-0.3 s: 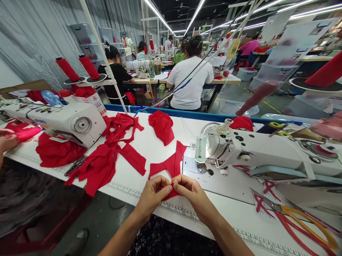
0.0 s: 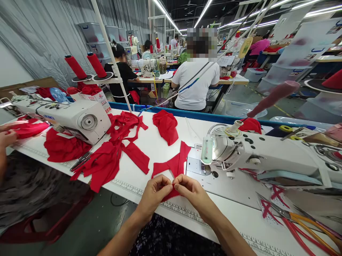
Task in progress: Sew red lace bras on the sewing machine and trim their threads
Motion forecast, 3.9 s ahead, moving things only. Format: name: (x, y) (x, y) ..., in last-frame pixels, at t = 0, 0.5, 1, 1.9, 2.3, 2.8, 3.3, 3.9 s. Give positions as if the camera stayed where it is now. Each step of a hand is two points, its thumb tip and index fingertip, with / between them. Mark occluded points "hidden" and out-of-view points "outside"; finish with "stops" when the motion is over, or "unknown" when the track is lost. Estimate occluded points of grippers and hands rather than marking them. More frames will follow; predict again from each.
red fabric bra piece with strap: (175, 169) (173, 168) (174, 168) (150, 161) (167, 199) (170, 197) (165, 179) (164, 178)
left hand: (175, 184)/(170, 190) (172, 183)/(169, 189) (174, 185)/(170, 191) (148, 149)/(146, 149) (192, 170)/(190, 171) (194, 169)/(194, 170) (195, 181)/(199, 180) (196, 183)/(201, 179)
right hand: (173, 183)/(176, 188) (171, 180)/(173, 187) (172, 183)/(174, 187) (151, 162)/(152, 160) (200, 182)/(199, 185) (208, 185)/(200, 182) (208, 187)/(201, 183) (208, 183)/(202, 184)

